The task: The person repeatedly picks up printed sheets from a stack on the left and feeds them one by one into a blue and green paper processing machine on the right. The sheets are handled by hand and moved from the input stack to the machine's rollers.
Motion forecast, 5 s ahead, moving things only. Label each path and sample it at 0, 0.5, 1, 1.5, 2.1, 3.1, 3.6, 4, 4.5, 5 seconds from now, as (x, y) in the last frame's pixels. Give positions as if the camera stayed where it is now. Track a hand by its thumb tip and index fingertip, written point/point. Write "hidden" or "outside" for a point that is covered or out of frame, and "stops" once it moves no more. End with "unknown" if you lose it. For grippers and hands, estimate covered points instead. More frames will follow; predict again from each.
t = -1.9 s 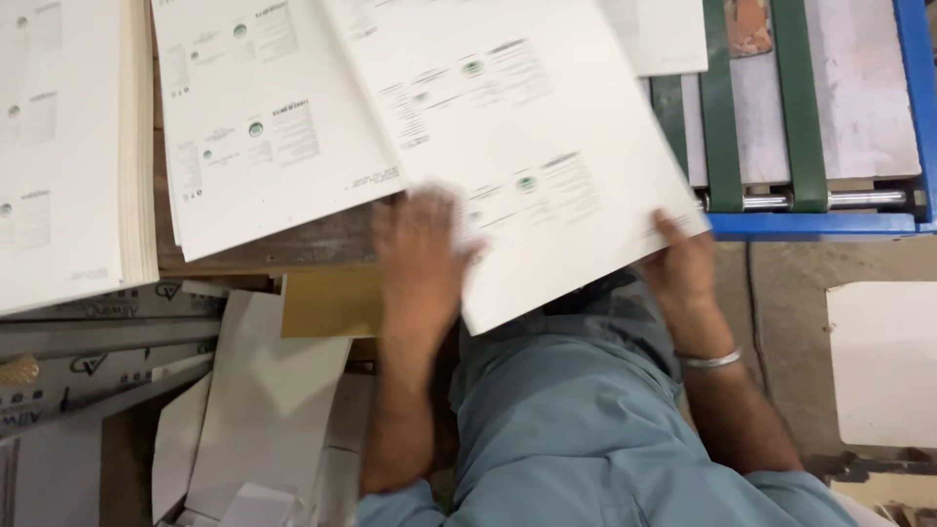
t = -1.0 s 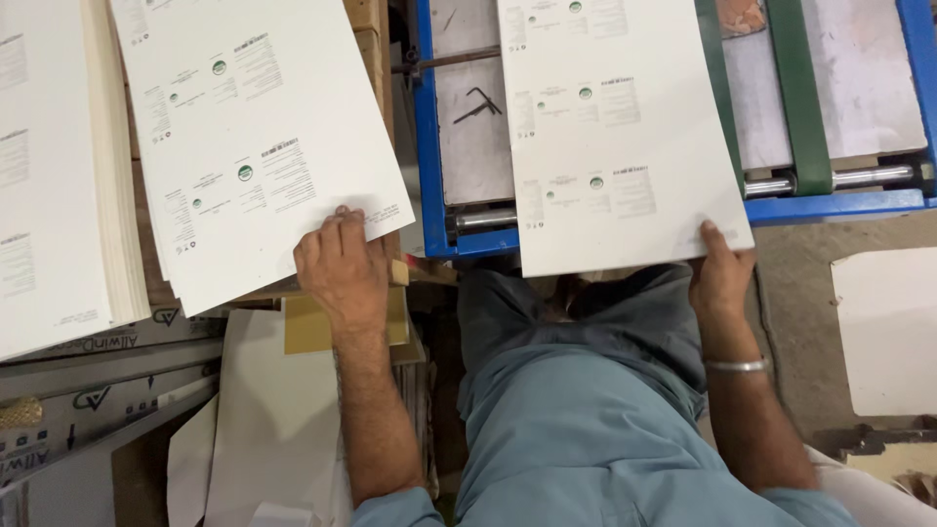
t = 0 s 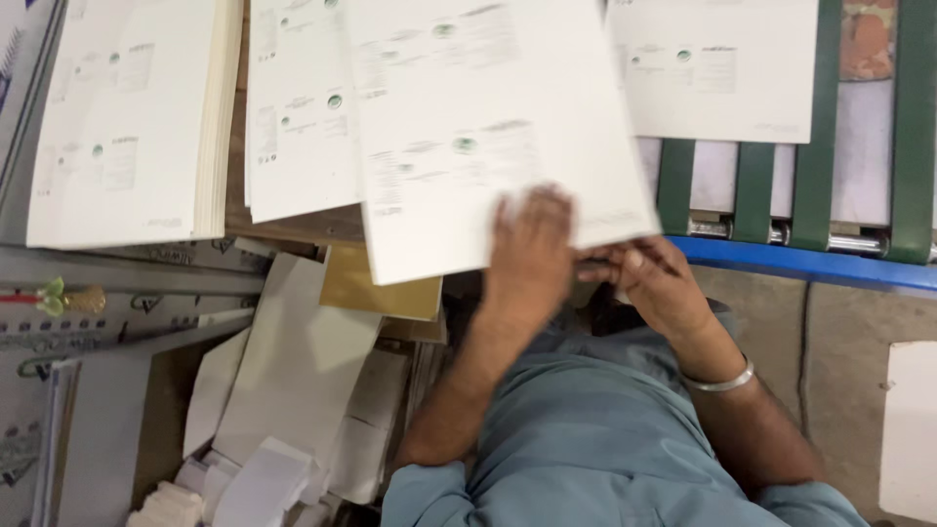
white printed sheet: (483, 66) (734, 72) (711, 136) (711, 71) (728, 45) hidden hidden hidden hidden hidden
white printed sheet: (300, 81) (369, 70) (377, 32) (378, 24) (527, 42) (730, 115) (735, 53) outside outside hidden
white printed sheet: hidden hidden hidden hidden (310, 33) (370, 17) (372, 23) (364, 23) (575, 41) (741, 79)
white printed sheet: hidden hidden hidden hidden hidden hidden hidden hidden (353, 15) (372, 21)
left hand: (567, 246)/(563, 196) (467, 173)/(451, 131) (446, 189)/(451, 161) (458, 202)/(448, 162) (607, 275)/(603, 224) (452, 188)/(444, 165) (441, 194)/(447, 165) (410, 177)/(410, 147) (571, 252)/(557, 203) (444, 188)/(442, 160)
right hand: (633, 255)/(609, 232) (834, 234)/(861, 210) (795, 315)/(814, 293) (807, 227)/(846, 206) (625, 239)/(613, 210) (776, 317)/(779, 308) (774, 238)/(773, 225) (718, 252)/(706, 236) (696, 225)/(690, 207) (813, 253)/(829, 240)

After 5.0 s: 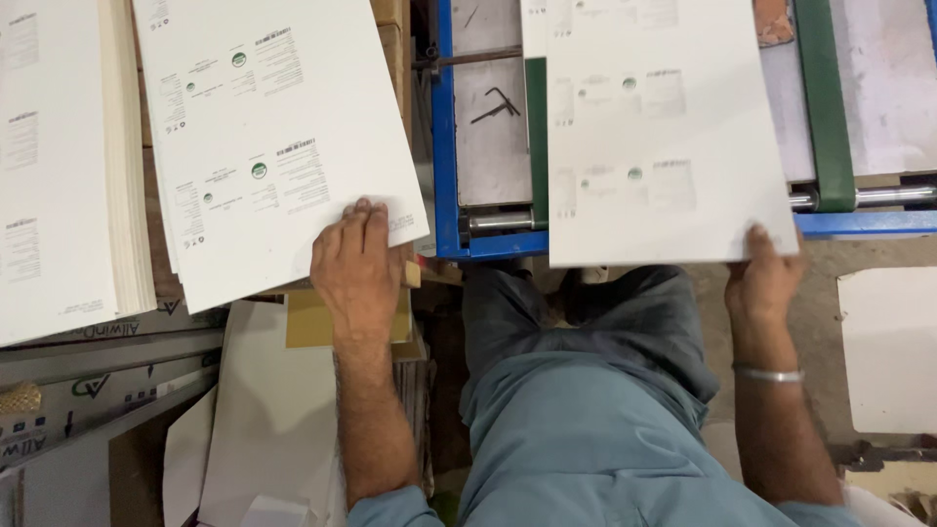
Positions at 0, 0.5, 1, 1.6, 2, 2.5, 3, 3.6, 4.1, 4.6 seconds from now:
white printed sheet: (656, 85) (635, 136) (644, 61) (644, 61) hidden hidden hidden hidden hidden hidden
white printed sheet: (271, 88) (269, 98) (275, 92) (423, 106) (624, 73) (638, 148) (634, 90) (626, 52) hidden hidden
white printed sheet: hidden hidden hidden (243, 104) (243, 104) (291, 74) (278, 93) (404, 105) (602, 75) (644, 137)
white printed sheet: hidden hidden hidden hidden hidden hidden hidden (242, 92) (242, 92) (297, 37)
left hand: (388, 236)/(379, 209) (382, 246)/(373, 220) (369, 251)/(363, 217) (559, 288)/(542, 237) (395, 226)/(378, 193) (394, 241)/(384, 217) (391, 249)/(388, 216) (552, 277)/(551, 239) (400, 233)/(374, 186) (384, 227)/(381, 196)
right hand: (756, 229)/(768, 214) (734, 283)/(741, 268) (689, 234)/(671, 229) (616, 231)/(601, 214) (756, 196)/(762, 175) (744, 302)/(746, 289) (735, 221)/(731, 207) (591, 270)/(564, 240) (731, 197)/(739, 175) (736, 300)/(739, 290)

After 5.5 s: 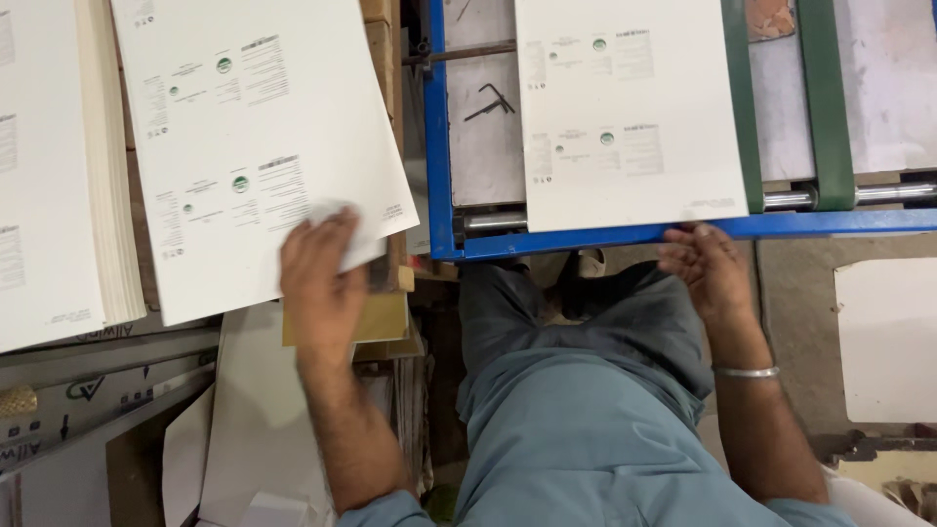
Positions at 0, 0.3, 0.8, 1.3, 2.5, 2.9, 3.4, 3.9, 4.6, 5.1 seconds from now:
white printed sheet: (256, 91) (346, 97) (562, 73) (633, 133) (631, 46) (631, 46) hidden hidden hidden hidden
white printed sheet: hidden (172, 116) (172, 116) (254, 88) (279, 100) (430, 107) (647, 89) (623, 152) (620, 32) (620, 32)
white printed sheet: hidden hidden hidden hidden hidden (209, 100) (247, 91) (244, 101) (209, 124) (226, 116)
left hand: (357, 252)/(354, 215) (467, 273)/(470, 229) (447, 254)/(408, 209) (369, 241)/(373, 212) (394, 254)/(389, 216) (562, 306)/(541, 255) (369, 239)/(360, 208) (357, 254)/(354, 226) (367, 273)/(348, 235) (370, 277)/(349, 231)
right hand: (703, 226)/(685, 223) (606, 265)/(586, 246) (695, 206)/(697, 182) (730, 291)/(740, 268) (642, 246)/(623, 231) (615, 238)/(602, 219) (768, 226)/(789, 199) (731, 298)/(746, 270) (681, 259)/(661, 253) (668, 284)/(647, 277)

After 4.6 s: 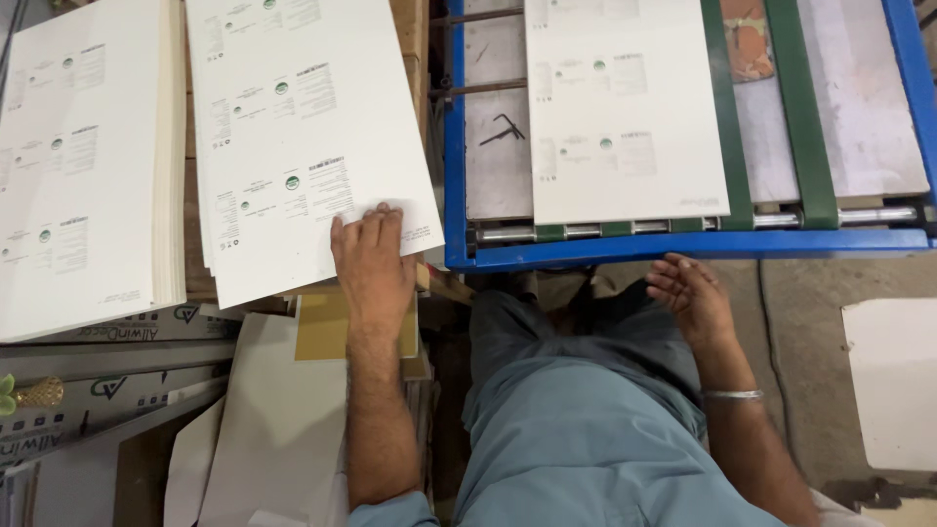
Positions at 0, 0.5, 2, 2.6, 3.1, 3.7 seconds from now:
white printed sheet: (305, 100) (320, 92) (666, 69) (648, 4) (648, 4) hidden
white printed sheet: hidden hidden (345, 64) (357, 66) (454, 77) (657, 103)
white printed sheet: hidden hidden hidden hidden (298, 71) (341, 53)
left hand: (406, 248)/(395, 211) (410, 248)/(396, 206) (423, 219)/(414, 186) (423, 239)/(419, 199) (590, 238)/(562, 198) (440, 208)/(439, 180)
right hand: (686, 259)/(669, 255) (675, 284)/(656, 278) (746, 221)/(754, 210) (699, 160)/(692, 153) (587, 228)/(576, 209) (748, 235)/(757, 223)

